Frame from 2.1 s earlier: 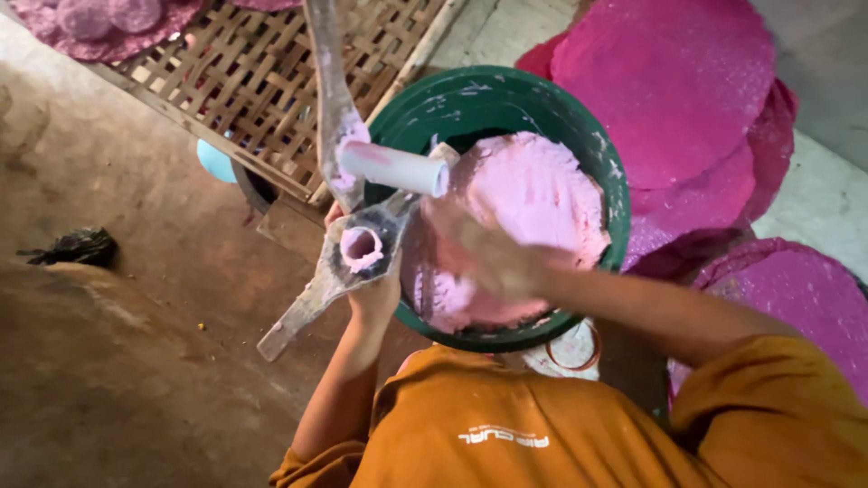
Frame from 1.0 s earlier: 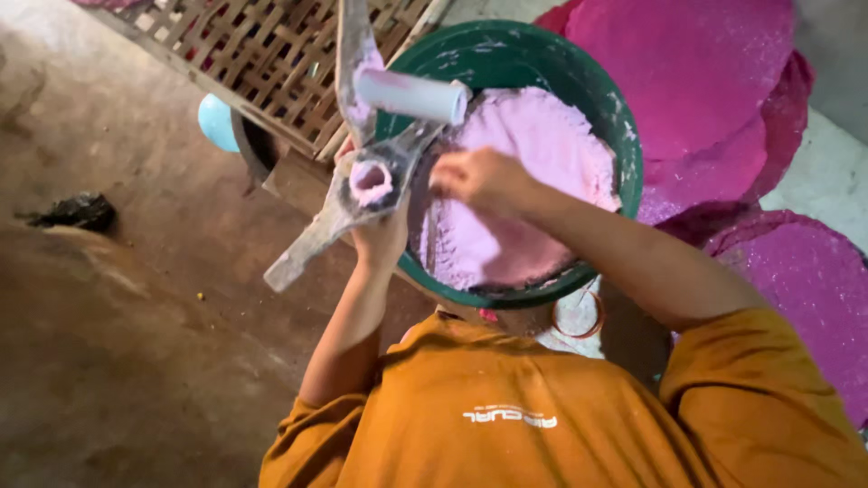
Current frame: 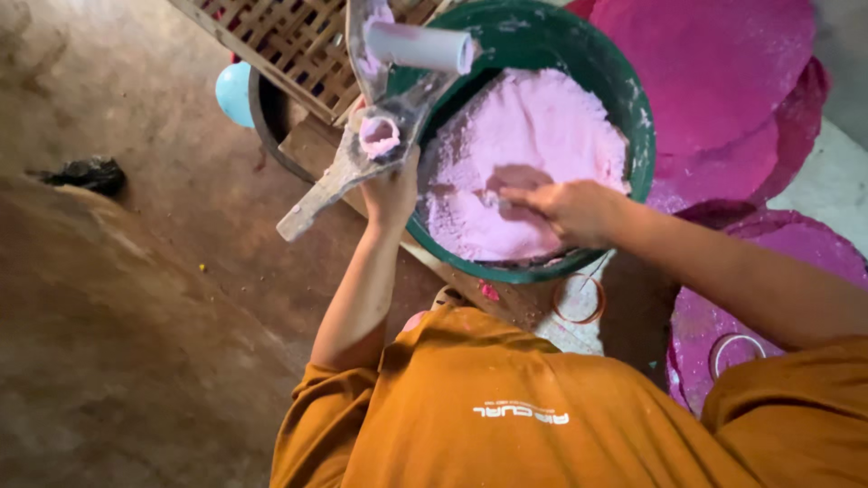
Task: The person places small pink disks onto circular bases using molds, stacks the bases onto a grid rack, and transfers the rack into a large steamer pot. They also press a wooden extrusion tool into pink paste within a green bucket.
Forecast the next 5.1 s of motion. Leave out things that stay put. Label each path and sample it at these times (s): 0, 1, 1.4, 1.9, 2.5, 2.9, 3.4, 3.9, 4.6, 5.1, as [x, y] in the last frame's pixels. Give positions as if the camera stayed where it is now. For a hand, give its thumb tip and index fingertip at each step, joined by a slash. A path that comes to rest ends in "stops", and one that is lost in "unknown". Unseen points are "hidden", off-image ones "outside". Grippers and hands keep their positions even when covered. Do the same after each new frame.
wooden dough press with brass barrel: [380, 129] [483, 181] [487, 159] [478, 158] [433, 82] [441, 90] [471, 89] [818, 388] outside outside
wooden-handled spatula: [505, 201] [650, 195] [728, 198] [709, 221] [506, 215] [527, 188] [477, 207] stops
left hand: [410, 145]/[376, 101] [529, 192]/[514, 152] [516, 174]/[515, 117] [516, 178]/[505, 122] [452, 96]/[437, 48] [469, 97]/[456, 56] [495, 141]/[500, 119] [760, 402]/[773, 361] outside outside
right hand: [538, 218]/[498, 194] [571, 211]/[568, 189] [611, 208]/[593, 175] [602, 206]/[600, 185] [542, 235]/[531, 188] [538, 205]/[536, 161] [603, 181]/[597, 138] outside outside outside

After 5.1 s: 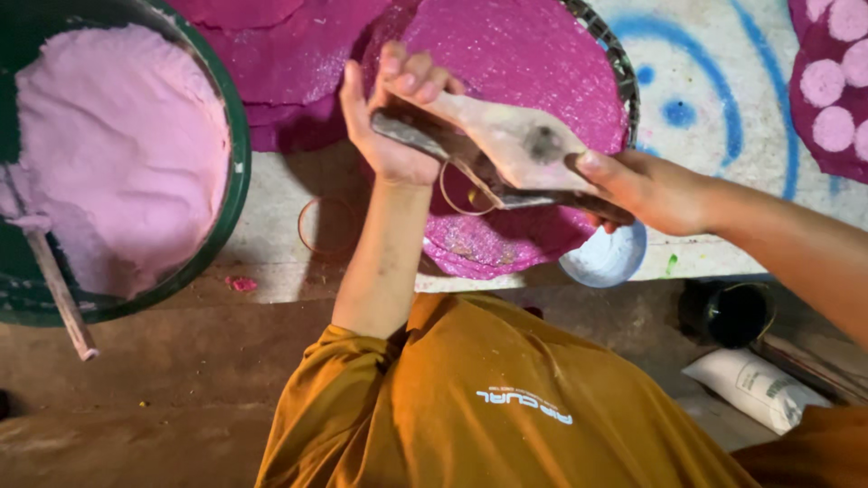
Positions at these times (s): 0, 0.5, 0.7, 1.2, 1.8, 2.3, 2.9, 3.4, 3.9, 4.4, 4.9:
wooden dough press with brass barrel: [515, 152] [509, 152] [502, 134] [504, 144] [471, 138] [644, 139] [674, 182] [676, 183] [717, 183] [711, 174] [669, 160]
white ring mold: [469, 186] [469, 186] [469, 186] [469, 186] [469, 186] [476, 191] [479, 195] [481, 201] [400, 138] [332, 158] [307, 185]
orange ring mold: [328, 225] [328, 225] [328, 225] [328, 225] [328, 225] [328, 225] [328, 225] [328, 225] [328, 225] [328, 225] [343, 241]
left hand: [346, 65]/[388, 81] [364, 75]/[400, 92] [355, 49]/[394, 70] [367, 64]/[400, 82] [305, 51]/[369, 66] [482, 188]/[490, 154] [489, 210]/[498, 193] [494, 239]/[485, 153] [424, 177]/[375, 87] [370, 187]/[314, 125] [323, 241]/[310, 233]
right hand: [580, 158]/[593, 216] [568, 162]/[581, 197] [556, 150]/[570, 175] [564, 155]/[577, 193] [536, 159]/[528, 180] [694, 200]/[610, 205] [712, 254]/[627, 228] [706, 261]/[628, 230] [718, 256]/[640, 237] [718, 247]/[642, 231] [683, 235]/[611, 221]

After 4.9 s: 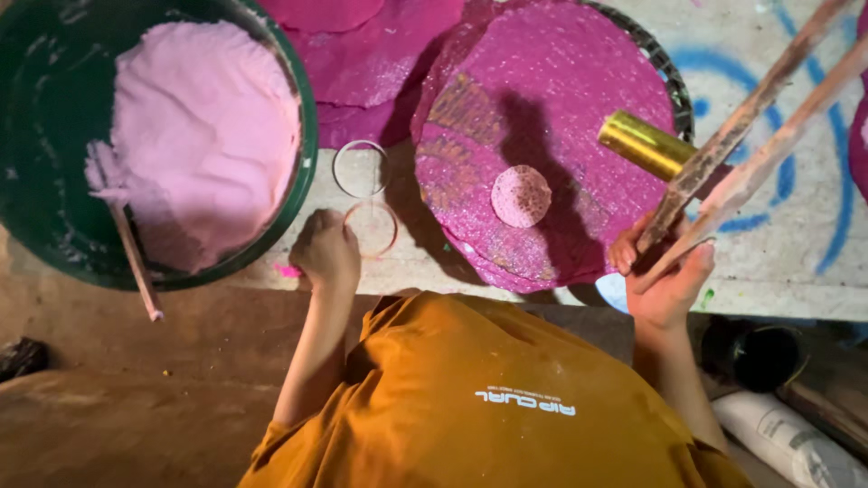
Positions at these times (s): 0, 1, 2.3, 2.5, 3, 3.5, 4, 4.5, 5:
wooden dough press with brass barrel: [712, 176] [501, 309] [31, 199] outside outside outside [22, 206] [5, 192] [36, 200]
wooden-handled spatula: [130, 244] [130, 244] [130, 244] [130, 244] [123, 165] [180, 213] [145, 166] [105, 164] outside
orange ring mold: [369, 228] [452, 153] stops
left hand: [351, 225]/[340, 216] [514, 304]/[529, 268] [85, 223]/[79, 195] outside outside outside [76, 226]/outside [48, 191]/[50, 162] [64, 193]/[78, 156]
right hand: [719, 252]/[644, 233] [570, 357]/[577, 294] [101, 86]/[31, 25] [113, 240]/[114, 214] [162, 158]/[152, 148] [213, 221]/[177, 216] [176, 160]/[161, 146] [103, 184]/[85, 161] outside

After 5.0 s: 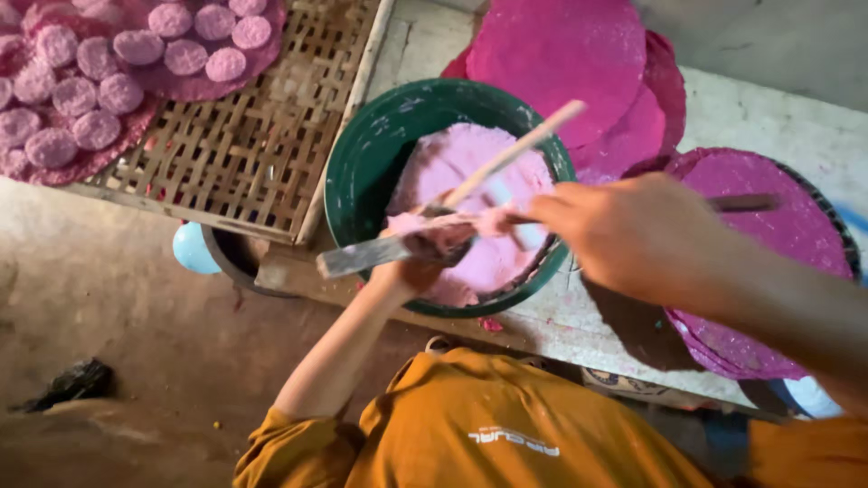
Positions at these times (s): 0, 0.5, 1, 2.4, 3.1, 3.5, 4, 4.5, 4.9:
wooden dough press with brass barrel: [427, 230] [425, 225] [421, 212] [368, 148] [718, 413] outside outside [834, 276] [832, 268]
wooden-handled spatula: [570, 213] [561, 229] [576, 213] [503, 270] [494, 305] stops
left hand: [461, 231]/[469, 205] [429, 211]/[443, 200] [448, 220]/[425, 165] [399, 179]/[385, 142] [677, 395]/[671, 376] outside [837, 247]/[866, 224] [731, 192]/[753, 188] [723, 193]/[745, 190]
right hand: [557, 234]/[513, 212] [520, 241]/[495, 231] [495, 234]/[492, 223] [492, 253]/[477, 218] [844, 476]/outside outside outside/[860, 367] outside/[842, 346] outside/[867, 342]

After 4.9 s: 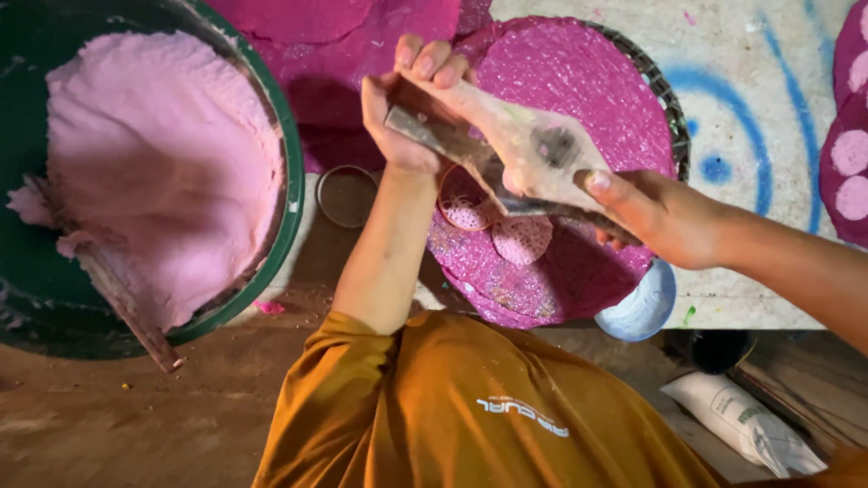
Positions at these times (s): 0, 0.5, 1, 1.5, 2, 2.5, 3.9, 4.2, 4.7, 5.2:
wooden dough press with brass barrel: [526, 156] [498, 163] [520, 153] [582, 156] [693, 167] [568, 166] [527, 127] [522, 108] [548, 101] [640, 115]
orange ring mold: [469, 199] [469, 199] [469, 199] [469, 199] [491, 165] [493, 150] stops
left hand: [384, 76]/[406, 68] [334, 60]/[379, 71] [377, 36]/[415, 49] [458, 140]/[457, 81] [490, 207]/[487, 106] [432, 41]/[534, 26] [412, 28]/[435, 54] outside/[430, 23] [448, 33]/[506, 91] [454, 164]/[474, 124]
right hand: [593, 173]/[595, 231] [562, 195]/[557, 243] [583, 180]/[577, 229] [663, 217]/[585, 222] [748, 258]/[641, 220] [642, 198]/[586, 224] [578, 143]/[587, 179] [573, 127]/[575, 155] [599, 132]/[595, 160] [675, 172]/[619, 187]

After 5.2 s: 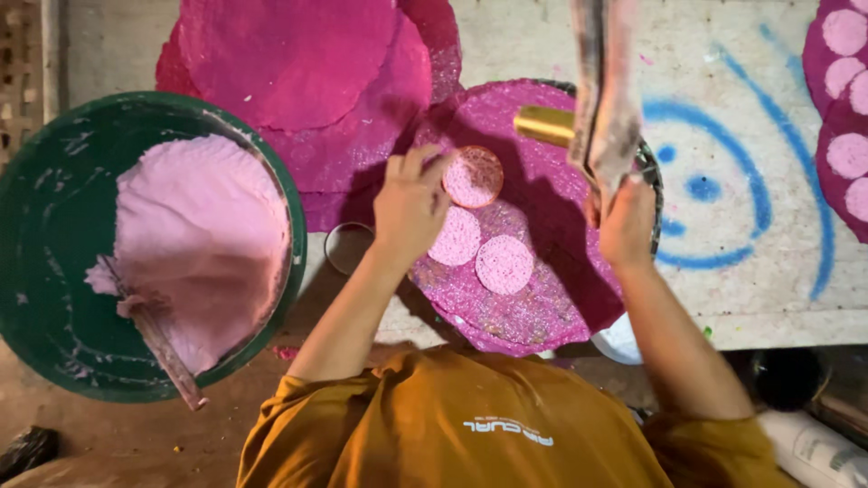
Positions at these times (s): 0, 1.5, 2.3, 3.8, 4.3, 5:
wooden dough press with brass barrel: [599, 129] [557, 385] [307, 338] [34, 312] [39, 321] [7, 327]
wooden-handled spatula: [152, 339] [152, 339] [152, 339] [152, 339] [136, 278] [146, 332]
orange ring mold: [472, 176] [507, 90] stops
left hand: [437, 195]/[450, 157] [563, 393]/[575, 369] [264, 369]/[306, 362] [83, 307]/[62, 298] [86, 307]/[76, 305] [45, 309]/outside
right hand: [638, 177]/[595, 197] [632, 433]/[653, 349] [477, 269]/[494, 258] [340, 260]/[334, 234] [214, 259]/[207, 256] [225, 307]/[193, 306]

